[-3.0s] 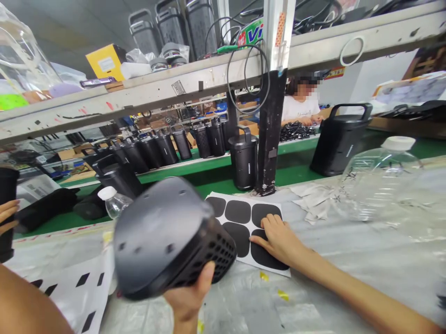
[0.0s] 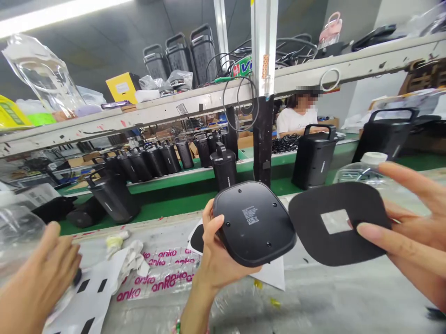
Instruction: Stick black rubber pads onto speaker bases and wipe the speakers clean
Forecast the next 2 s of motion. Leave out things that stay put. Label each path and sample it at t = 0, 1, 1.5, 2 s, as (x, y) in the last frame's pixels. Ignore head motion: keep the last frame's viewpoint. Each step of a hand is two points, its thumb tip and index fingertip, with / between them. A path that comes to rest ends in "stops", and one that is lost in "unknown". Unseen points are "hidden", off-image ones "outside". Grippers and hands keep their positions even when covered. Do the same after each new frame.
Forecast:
black rubber pad: (339, 223) (280, 265) (274, 262) (274, 263)
right hand: (362, 225)/(379, 171) (293, 243)/(307, 242) (285, 239)/(298, 239) (282, 237)/(296, 240)

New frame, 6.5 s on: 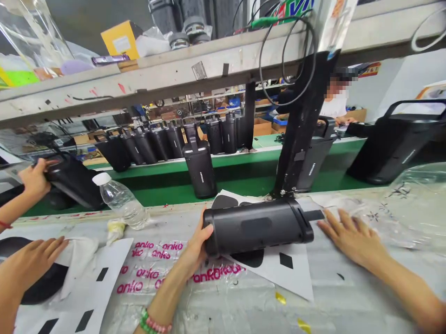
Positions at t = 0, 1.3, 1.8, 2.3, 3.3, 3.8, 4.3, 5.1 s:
black portable speaker: (259, 227) (250, 226) (260, 229) (263, 225) (267, 232) (272, 236) (267, 237) (257, 228)
white wiping cloth: (348, 208) (339, 220) (337, 209) (333, 195) (323, 199) (323, 202) (324, 207) (336, 199)
left hand: (213, 222)/(207, 208) (212, 220)/(214, 216) (211, 223)/(207, 209) (239, 265)/(208, 211) (233, 265)/(216, 214) (232, 272)/(215, 214) (234, 269)/(217, 217) (228, 258)/(213, 212)

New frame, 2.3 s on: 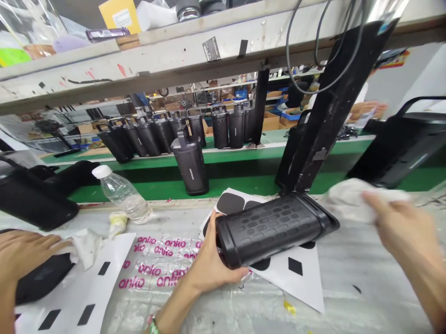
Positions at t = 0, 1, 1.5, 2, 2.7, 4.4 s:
black portable speaker: (273, 229) (275, 236) (283, 242) (278, 243) (265, 232) (262, 240)
white wiping cloth: (355, 201) (341, 205) (343, 209) (345, 214) (363, 208) (384, 277)
left hand: (245, 269)/(213, 210) (237, 268)/(222, 214) (237, 276)/(221, 214) (238, 273)/(223, 218) (233, 260)/(218, 212) (232, 265)/(220, 227)
right hand: (371, 191)/(378, 211) (328, 200)/(320, 206) unknown

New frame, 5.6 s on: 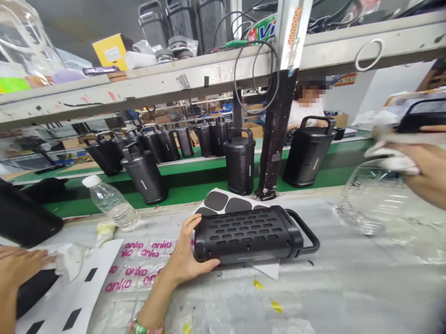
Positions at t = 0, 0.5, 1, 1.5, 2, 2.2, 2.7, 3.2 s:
black portable speaker: (249, 237) (248, 238) (241, 243) (240, 225) (229, 224) (233, 227) (233, 229) (241, 228)
white wiping cloth: hidden hidden hidden outside (286, 219) (289, 237) (292, 241) (324, 273)
left hand: (213, 256)/(201, 219) (220, 252)/(217, 217) (259, 252)/(264, 210) (262, 223)/(254, 203) (263, 225)/(254, 204) (263, 225)/(254, 204) (260, 226)/(254, 206) (260, 232)/(254, 209)

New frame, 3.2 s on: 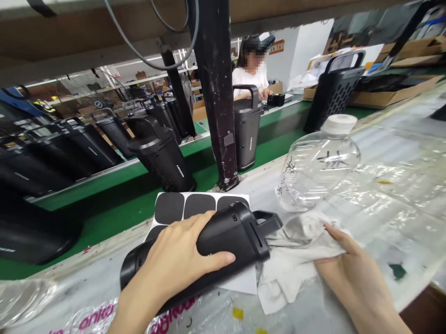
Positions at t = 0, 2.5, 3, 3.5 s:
black portable speaker: (202, 252) (231, 300) (147, 319) (194, 308)
white wiping cloth: (296, 255) (319, 192) (247, 282) (264, 332)
left hand: (227, 250)/(215, 213) outside/(133, 302) (195, 319)/(101, 237) outside/(97, 267)
right hand: (321, 227)/(316, 211) (323, 179)/(337, 184) outside/(218, 264) (244, 265)/(209, 235)

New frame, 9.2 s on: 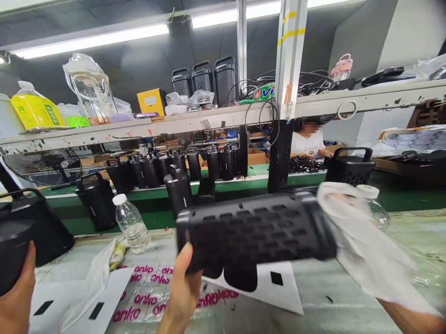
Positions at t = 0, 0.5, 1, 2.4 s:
black portable speaker: hidden (246, 223) (227, 221) (229, 200)
white wiping cloth: hidden hidden (291, 236) (290, 215)

